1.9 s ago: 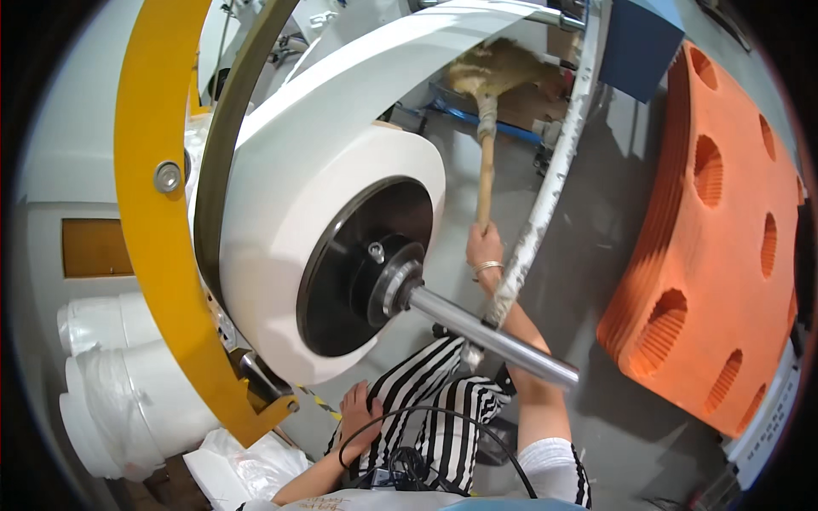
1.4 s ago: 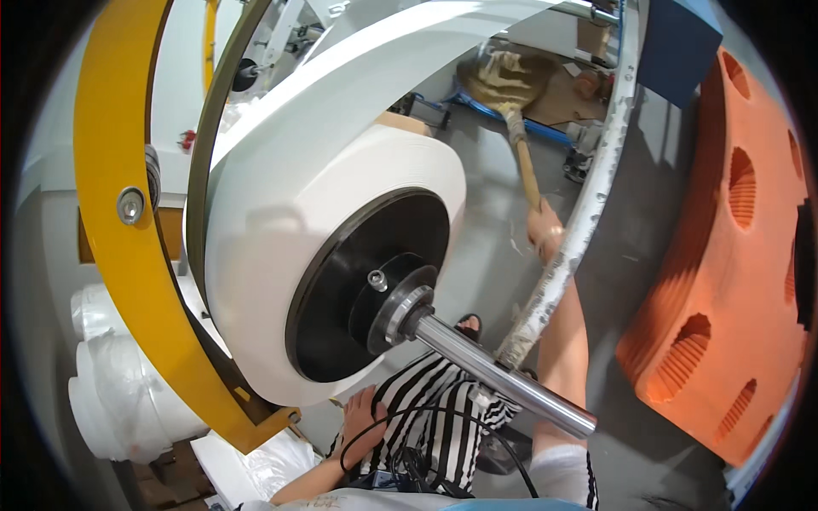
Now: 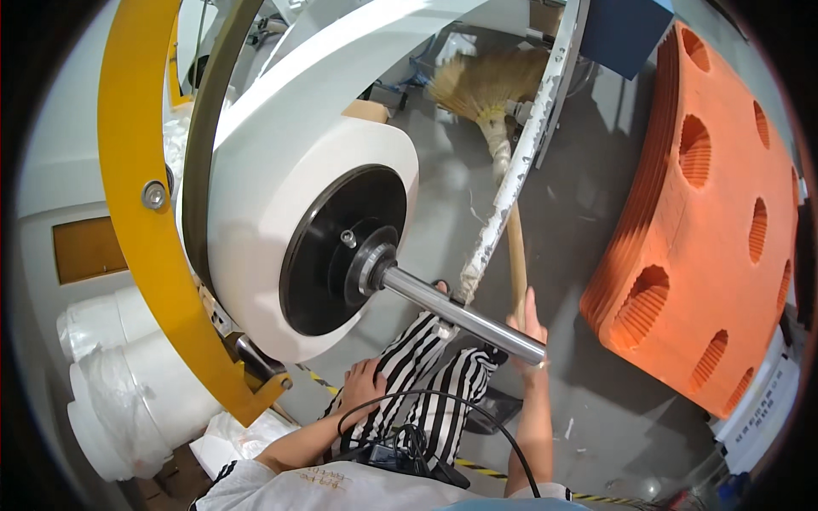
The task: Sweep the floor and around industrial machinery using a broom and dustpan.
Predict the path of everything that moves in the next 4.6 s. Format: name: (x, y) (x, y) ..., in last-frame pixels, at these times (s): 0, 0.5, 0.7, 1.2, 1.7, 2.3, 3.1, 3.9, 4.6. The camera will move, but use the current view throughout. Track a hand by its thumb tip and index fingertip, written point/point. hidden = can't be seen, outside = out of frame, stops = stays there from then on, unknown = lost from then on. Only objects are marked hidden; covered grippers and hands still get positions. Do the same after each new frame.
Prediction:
straw broom with wooden handle: (501, 160) (464, 210) (461, 165) (462, 271) (477, 103) (468, 260) (460, 172) (467, 247) (465, 118)
left hand: (381, 377)/(378, 360) (389, 392)/(386, 378) (392, 394)/(388, 380) (393, 399)/(389, 386) (385, 395)/(381, 382) (388, 394)/(385, 381) (376, 389)/(372, 376) (384, 396)/(381, 383) (384, 399)/(380, 388)
right hand: (517, 320)/(536, 292) (527, 299)/(529, 273) (512, 242)/(515, 228) (541, 408)/(547, 390) (470, 192)/(472, 200) (511, 382)/(522, 359) (520, 252)/(522, 234) (542, 348)/(545, 348) (483, 230)/(481, 241)

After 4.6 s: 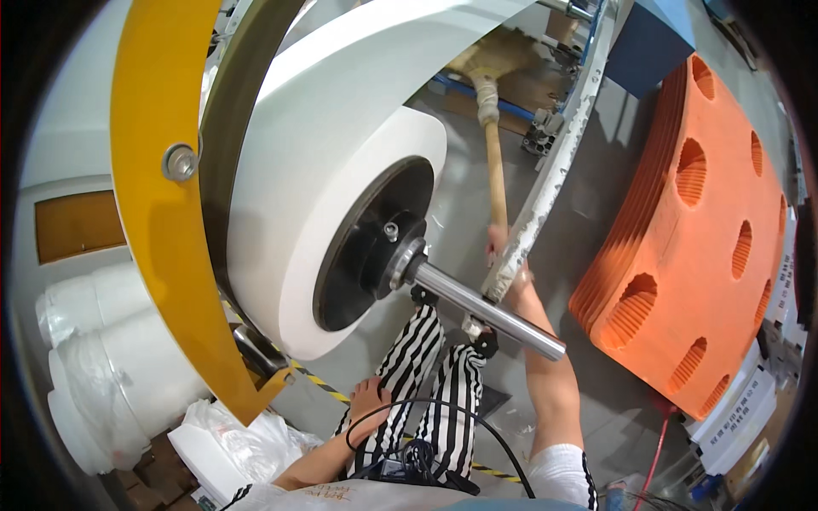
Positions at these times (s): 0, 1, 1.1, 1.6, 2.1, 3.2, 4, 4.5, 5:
straw broom with wooden handle: (489, 118) (470, 220) (476, 190) (483, 142) (456, 266) (503, 415) (376, 354) (342, 431) (293, 344)
left hand: (383, 392)/(378, 380) (381, 384)/(378, 372) (382, 384)/(379, 372) (376, 385)/(372, 372) (377, 384)/(375, 371) (354, 400)/(355, 392) (260, 362)/(262, 357) (204, 257)/(207, 257) (193, 197)/(194, 200)
right hand: (496, 229)/(493, 239) (527, 337)/(535, 314) (528, 295)/(533, 276) (531, 208)/(533, 203) (518, 394)/(522, 398) (490, 489)/(503, 479) (383, 418)/(389, 418) (316, 478)/(327, 485) (272, 389)/(282, 393)

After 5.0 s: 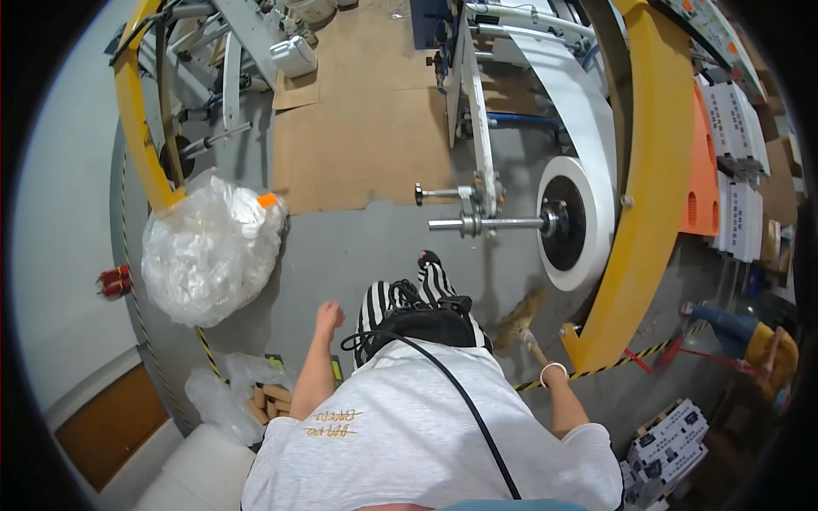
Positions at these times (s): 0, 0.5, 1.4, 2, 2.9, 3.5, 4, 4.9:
straw broom with wooden handle: (530, 342) (465, 311) (371, 56) outside outside outside outside outside
left hand: (340, 307)/(341, 309) (263, 205)/(260, 210) (308, 67)/(308, 70) (304, 22)/(311, 22) outside outside outside unknown
right hand: (544, 380)/(547, 378) (445, 372)/(446, 375) (364, 70)/(352, 80) (291, 8)/(292, 11) outside (464, 38)/(462, 39) (479, 77)/(483, 79) (516, 56)/(520, 58)

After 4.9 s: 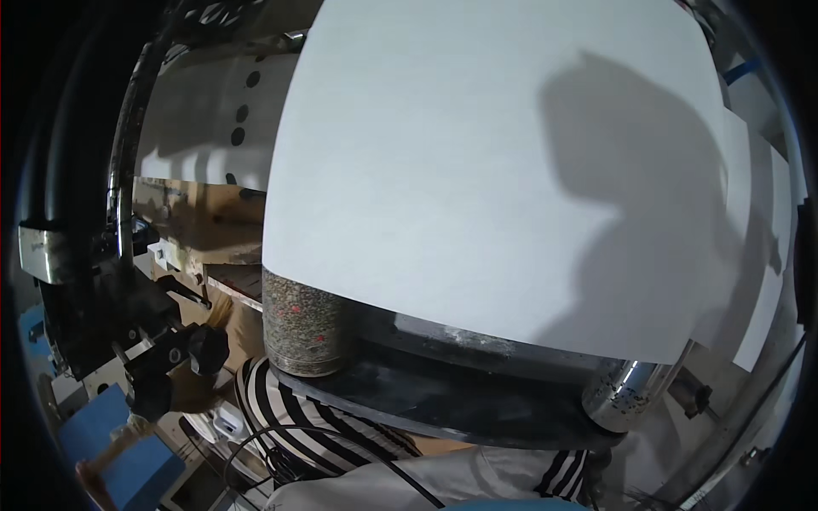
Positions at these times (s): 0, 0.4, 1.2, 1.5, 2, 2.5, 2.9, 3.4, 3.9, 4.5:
straw broom with wooden handle: (160, 419) (146, 408) (163, 475) outside outside outside outside hidden hidden hidden
crumpled white paper scrap: hidden hidden (465, 455) outside outside outside outside outside hidden hidden
right hand: (481, 130)/(481, 122) (501, 196)/(504, 189) (478, 455)/(489, 446) outside outside outside outside outside outside unknown

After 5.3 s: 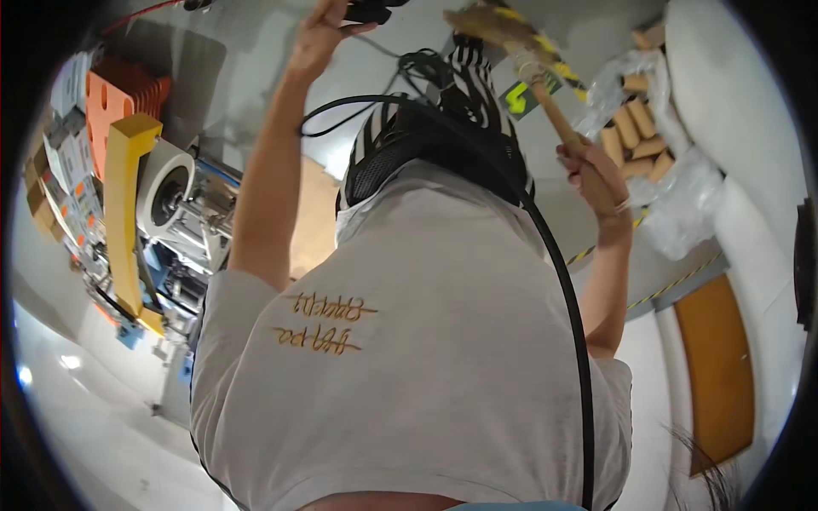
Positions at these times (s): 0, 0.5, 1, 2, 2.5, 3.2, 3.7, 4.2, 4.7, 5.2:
straw broom with wooden handle: (537, 84) outside outside hidden hidden hidden hidden hidden hidden hidden
left hand: (352, 1)/outside (344, 32)/(366, 13) outside unknown
right hand: (585, 147)/(568, 134) (521, 52)/(501, 49) outside unknown

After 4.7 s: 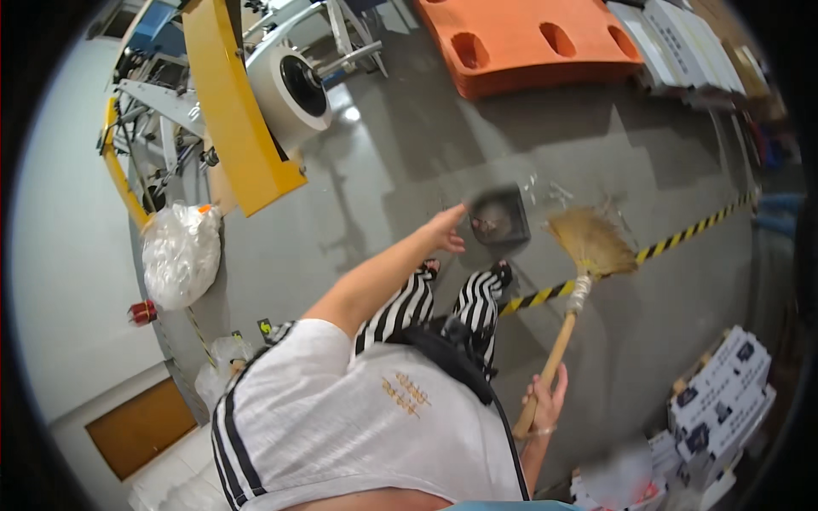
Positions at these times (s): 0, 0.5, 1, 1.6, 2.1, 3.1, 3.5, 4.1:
straw broom with wooden handle: (579, 296) (590, 235) (455, 238) (578, 223) (460, 141) (498, 177) (426, 88) (381, 2)
black dustpan with red handle: (497, 217) (485, 219) (390, 274) (398, 274) (379, 239) (356, 221) (371, 210) (381, 188)
left hand: (468, 209)/(457, 224) (461, 253)/(460, 257) (379, 328)/(381, 331) (365, 322)/(368, 319) (346, 281)/(353, 280) (324, 252)/(330, 249) (336, 235)/(344, 235) (339, 278)/(355, 269)
right hand: (538, 383)/(557, 368) (586, 336)/(592, 322) (513, 282)/(511, 267) (613, 279)/(613, 267) (517, 209)/(523, 203) (550, 249)/(559, 260) (474, 144)/(468, 154) (401, 32)/(401, 32)

